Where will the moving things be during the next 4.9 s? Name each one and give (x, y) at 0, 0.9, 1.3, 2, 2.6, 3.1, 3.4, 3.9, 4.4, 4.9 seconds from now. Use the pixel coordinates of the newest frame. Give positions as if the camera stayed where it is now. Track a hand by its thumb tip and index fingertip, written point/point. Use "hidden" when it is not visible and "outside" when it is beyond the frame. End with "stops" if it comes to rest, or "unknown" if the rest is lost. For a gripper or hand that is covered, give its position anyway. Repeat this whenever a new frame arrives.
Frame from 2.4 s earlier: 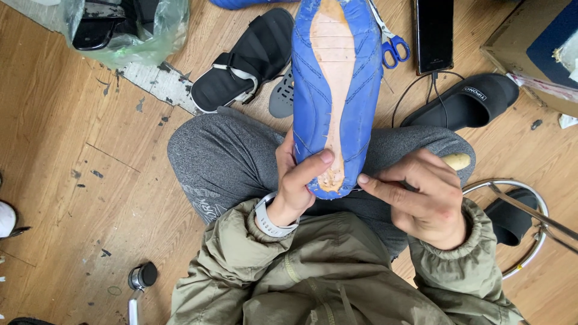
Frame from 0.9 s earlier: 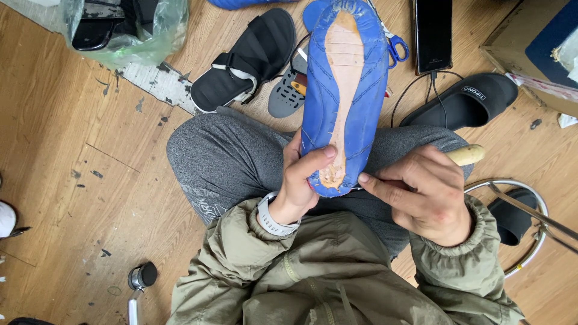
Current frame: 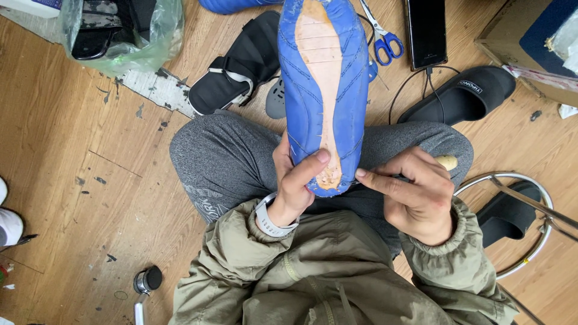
blue shoe with exposed tan underside: (324, 94) (333, 95) (302, 93) (291, 97) (284, 99) (281, 98) (281, 98) (278, 99) (294, 94) (289, 96)
thin metal tool with pale wooden handle: (402, 174) (406, 182) (356, 191) (351, 190) (346, 189) (348, 187) stops
left hand: (322, 160)/(321, 125) (332, 163)/(327, 129) (317, 166)/(310, 126) (312, 170)/(302, 132) (310, 169)/(298, 132) (309, 170)/(291, 130) (309, 170)/(295, 130) (306, 170)/(295, 136) (322, 166)/(297, 124) (321, 168)/(293, 126)
right hand: (385, 186)/(360, 175) (392, 172)/(369, 176) (351, 202)/(356, 182) (351, 197)/(354, 181) (348, 191)/(349, 178) (350, 192)/(351, 178) (350, 192)/(350, 178) (349, 191)/(349, 178) (353, 189)/(348, 180) (354, 186)/(348, 177)

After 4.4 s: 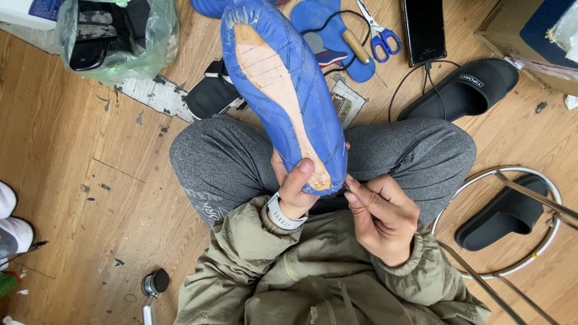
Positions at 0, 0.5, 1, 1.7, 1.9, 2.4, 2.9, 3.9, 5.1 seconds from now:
blue shoe with exposed tan underside: (288, 97) (284, 99) (282, 99) (282, 99) (279, 100) (285, 100) (285, 100) (317, 91) (327, 97)
thin metal tool with pale wooden handle: (347, 188) (347, 187) (347, 185) (349, 186) (349, 186) (346, 187) (347, 186) (353, 185) (356, 180)
left hand: (318, 169)/(293, 127) (318, 170)/(289, 129) (315, 167)/(293, 132) (318, 169)/(296, 130) (314, 168)/(296, 134) (319, 166)/(300, 127) (315, 166)/(288, 127) (322, 158)/(314, 125) (332, 153)/(323, 130)
right hand: (350, 191)/(345, 182) (351, 188)/(345, 180) (351, 184)/(345, 177) (352, 187)/(345, 178) (351, 189)/(344, 180) (350, 188)/(343, 180) (350, 188)/(343, 179) (360, 186)/(351, 178) (362, 175)/(353, 169)

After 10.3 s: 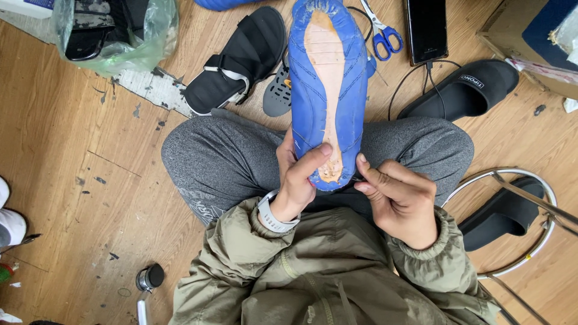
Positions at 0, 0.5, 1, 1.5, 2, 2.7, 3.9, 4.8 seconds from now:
blue shoe with exposed tan underside: (327, 93) (328, 93) (326, 92) (325, 92) (320, 90) (320, 89) (316, 87) (313, 88)
right hand: (358, 178)/(355, 162) (356, 179)/(353, 162) (356, 174)/(351, 158) (357, 179)/(354, 172) stops

